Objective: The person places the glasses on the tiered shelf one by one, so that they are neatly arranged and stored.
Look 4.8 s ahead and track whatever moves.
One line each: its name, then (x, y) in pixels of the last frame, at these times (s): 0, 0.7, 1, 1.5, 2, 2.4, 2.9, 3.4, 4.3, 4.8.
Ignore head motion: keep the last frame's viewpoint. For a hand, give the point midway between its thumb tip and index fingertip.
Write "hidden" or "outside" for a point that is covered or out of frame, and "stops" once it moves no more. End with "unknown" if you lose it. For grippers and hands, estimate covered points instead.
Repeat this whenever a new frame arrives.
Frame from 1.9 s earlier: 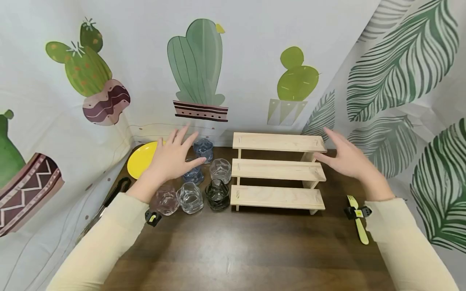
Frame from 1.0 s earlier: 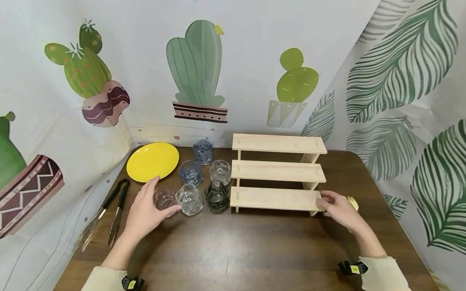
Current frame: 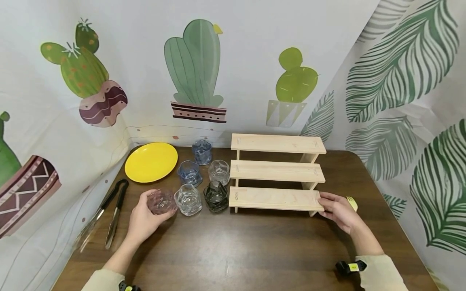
pink glass: (161, 202) (153, 194) (161, 182) (198, 160) (249, 141) (289, 134) (305, 134) stops
left hand: (165, 202) (159, 192) (167, 180) (203, 159) (254, 141) (292, 131) (308, 132) (309, 129) (285, 130) (232, 154)

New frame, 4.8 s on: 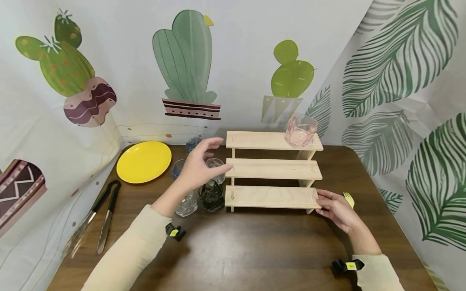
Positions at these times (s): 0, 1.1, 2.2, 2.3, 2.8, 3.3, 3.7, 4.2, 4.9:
clear glass: (186, 205) (182, 200) (180, 200) (179, 200) (179, 195) (194, 177) (218, 154) (248, 132) (256, 128)
left hand: (227, 153) (184, 197) (182, 198) (181, 197) (180, 193) (197, 176) (221, 151) (251, 128) (259, 122)

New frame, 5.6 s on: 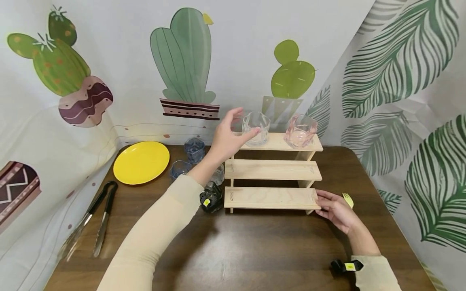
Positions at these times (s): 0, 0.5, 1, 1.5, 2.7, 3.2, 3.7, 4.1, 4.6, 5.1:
blue glass: (180, 170) (180, 170) (180, 170) (180, 173) (180, 173) (180, 173) (182, 167) (197, 165) (237, 164) (277, 165)
left hand: (251, 118) (223, 135) (193, 155) (184, 169) (181, 172) (181, 172) (184, 166) (201, 165) (241, 164) (281, 165)

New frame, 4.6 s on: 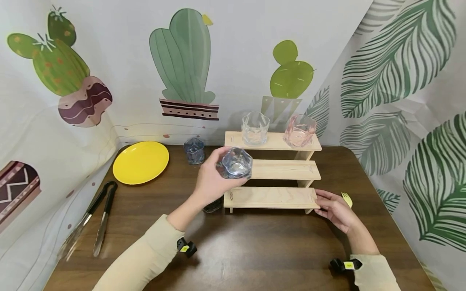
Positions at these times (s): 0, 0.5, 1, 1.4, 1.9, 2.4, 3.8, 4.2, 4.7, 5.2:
blue glass: (236, 164) (276, 164) (295, 162) (300, 162) stops
dark green glass: (213, 206) (213, 206) (213, 206) (213, 206) (213, 206) (213, 206) (209, 196) (209, 196) (209, 197) (210, 190)
left hand: (240, 164) (280, 164) (298, 162) (302, 160) (301, 161) (275, 161) (212, 195) (211, 197) (211, 198) (212, 192)

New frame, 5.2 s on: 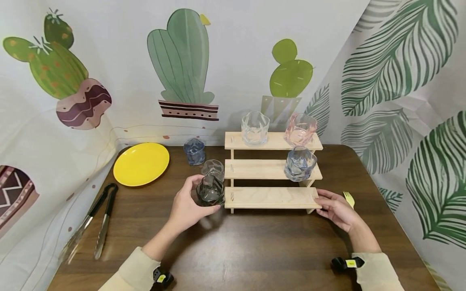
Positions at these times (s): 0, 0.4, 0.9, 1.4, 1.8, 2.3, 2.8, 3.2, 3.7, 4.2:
dark green glass: (210, 191) (222, 180) (245, 170) (253, 164) stops
left hand: (212, 193) (225, 181) (246, 170) (256, 164) (257, 161) (255, 160) (232, 165) (216, 167) (215, 169) (215, 171)

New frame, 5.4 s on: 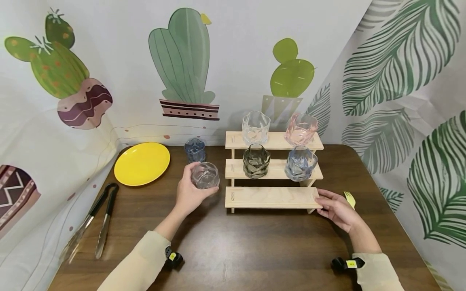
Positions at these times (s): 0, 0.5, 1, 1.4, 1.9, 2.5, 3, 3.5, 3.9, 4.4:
light gray glass: (205, 176) (210, 186) (243, 198) (274, 199) (298, 199) stops
left hand: (209, 176) (215, 187) (248, 199) (279, 199) (302, 200) (302, 198) (300, 197) (264, 203) (218, 173) (194, 151)

